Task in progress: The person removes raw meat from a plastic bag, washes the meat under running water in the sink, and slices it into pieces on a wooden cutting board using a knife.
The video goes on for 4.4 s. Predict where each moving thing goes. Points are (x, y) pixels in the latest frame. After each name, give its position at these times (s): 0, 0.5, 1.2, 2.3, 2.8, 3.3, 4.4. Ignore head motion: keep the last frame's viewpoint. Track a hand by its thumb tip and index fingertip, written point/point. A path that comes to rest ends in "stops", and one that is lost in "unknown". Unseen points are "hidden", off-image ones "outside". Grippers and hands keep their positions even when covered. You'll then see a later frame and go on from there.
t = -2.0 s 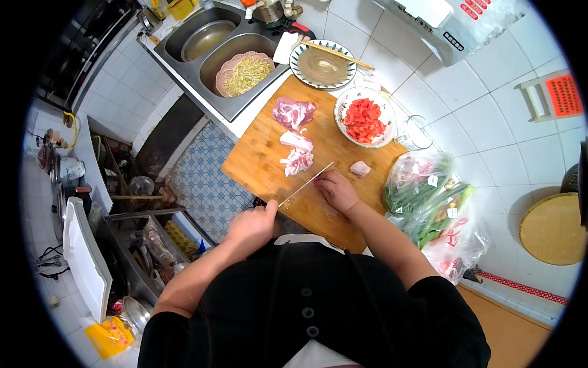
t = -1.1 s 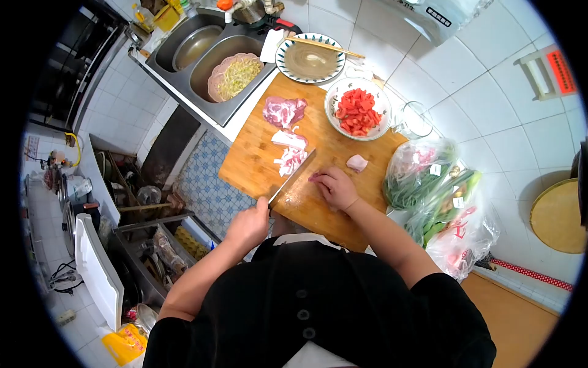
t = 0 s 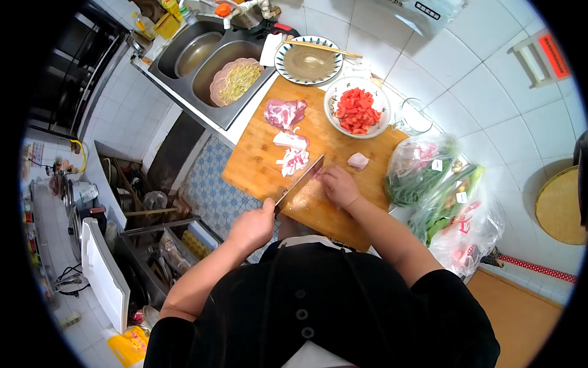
steel cleaver with black handle: (297, 185) (303, 168) (285, 180) (284, 183) (293, 186) (301, 196) (302, 190)
small fatty pork chunk: (358, 161) (358, 161) (358, 161) (317, 176) (315, 181) stops
small lean pork piece: (318, 175) (315, 172) (305, 154) hidden hidden hidden hidden
left hand: (271, 216)/(264, 210) (283, 198)/(277, 190) (256, 188)/(255, 185) (259, 212)/(254, 209) (267, 215)/(264, 208) (262, 227)/(266, 217) (272, 211)/(272, 206)
right hand: (323, 182)/(319, 179) (325, 180)/(320, 172) (310, 171)/(306, 168) (326, 190)/(320, 179) (318, 200)/(312, 191) stops

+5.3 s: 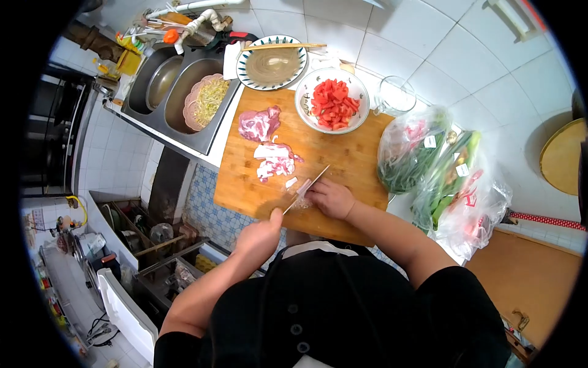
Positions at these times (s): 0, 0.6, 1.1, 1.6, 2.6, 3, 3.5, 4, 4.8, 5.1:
steel cleaver with black handle: (302, 193) (327, 161) (294, 198) (303, 187) (290, 193) (297, 194) (319, 168) (323, 169) (304, 208) (293, 213)
small fatty pork chunk: (304, 188) (305, 189) (305, 191) (304, 192) (309, 189) (306, 191) hidden hidden hidden (346, 165)
thin fatty pork strips: hidden hidden hidden hidden hidden hidden hidden (315, 173) (300, 194) (296, 193)
left hand: (272, 228)/(272, 222) (296, 192)/(298, 183) (258, 233)/(260, 225) (269, 223)/(272, 211) (259, 224)/(259, 217) (262, 229)/(263, 220) (286, 201)/(286, 189) (289, 201)/(290, 192) (286, 239)/(289, 219) (283, 239)/(289, 219)
right hand: (315, 203)/(306, 196) (312, 203)/(305, 197) (317, 202)/(308, 196) (315, 202)/(307, 194) (316, 201)/(309, 193) (317, 200)/(308, 192) (315, 200)/(308, 193) (315, 199)/(306, 194) (328, 177)/(322, 163) (298, 201)/(294, 192)

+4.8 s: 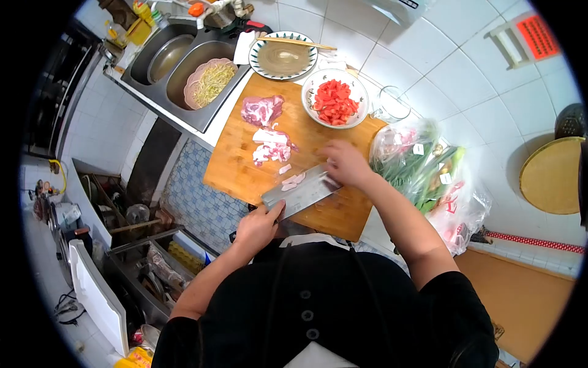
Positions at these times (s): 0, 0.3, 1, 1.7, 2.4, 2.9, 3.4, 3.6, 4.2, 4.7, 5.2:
steel cleaver with black handle: (297, 193) (285, 198) (286, 202) (260, 186) (266, 185) (271, 186) (286, 191) (282, 191) (278, 191) (277, 181) (277, 178)
thin fatty pork strips: (293, 181) (287, 181) (291, 169) (304, 158) (308, 167) (310, 172) (319, 179) (326, 171) (308, 168) (304, 165) (298, 164)
left hand: (275, 223)/(281, 203) (272, 223)/(280, 203) (258, 227)/(269, 211) (238, 233)/(240, 215) (245, 228)/(246, 212) (250, 232)/(250, 214) (265, 228)/(265, 215) (259, 229)/(261, 214) (255, 234)/(255, 221) (256, 214)/(255, 199) (257, 212)/(255, 199)
right hand: (324, 166)/(320, 153) (291, 187)/(288, 179) (292, 172)/(288, 162) (304, 160)/(309, 152) (318, 172)/(312, 165) (311, 176)/(314, 169) (321, 184)/(321, 174) (323, 175)/(328, 166) (307, 181)/(311, 172) (307, 177)/(309, 166) (301, 176)/(304, 164)

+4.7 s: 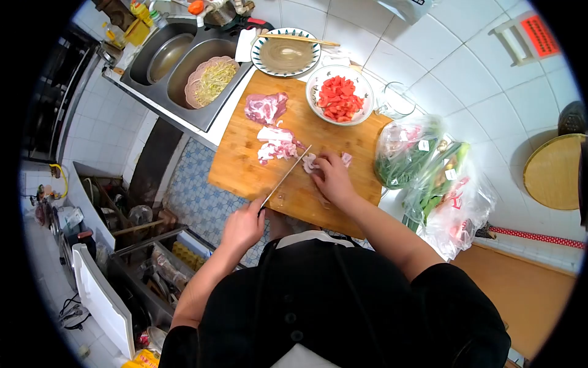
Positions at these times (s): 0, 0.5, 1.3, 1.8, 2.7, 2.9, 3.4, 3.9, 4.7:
steel cleaver with black handle: (283, 179) (283, 177) (297, 165) (278, 179) (275, 195) (273, 176) (289, 178) (301, 172) (299, 177)
small fatty pork chunk: (346, 159) (346, 159) (346, 159) (346, 159) (333, 151) (338, 162) (304, 173) (303, 174) (309, 169)
left hand: (263, 213)/(262, 198) (263, 211)/(261, 198) (274, 205)/(272, 199) (257, 220)/(253, 213) (242, 216)/(241, 211) (245, 203)/(241, 196) (267, 219)/(262, 213) (275, 211)/(273, 204) (266, 215)/(264, 209)
right hand: (313, 175)/(315, 163) (307, 174)/(310, 162) (306, 168)/(306, 163) (310, 162)/(312, 155) (329, 156)/(322, 147) (338, 168)/(335, 157) (312, 182)/(310, 174) (309, 179)/(310, 176) (314, 175)/(316, 172)

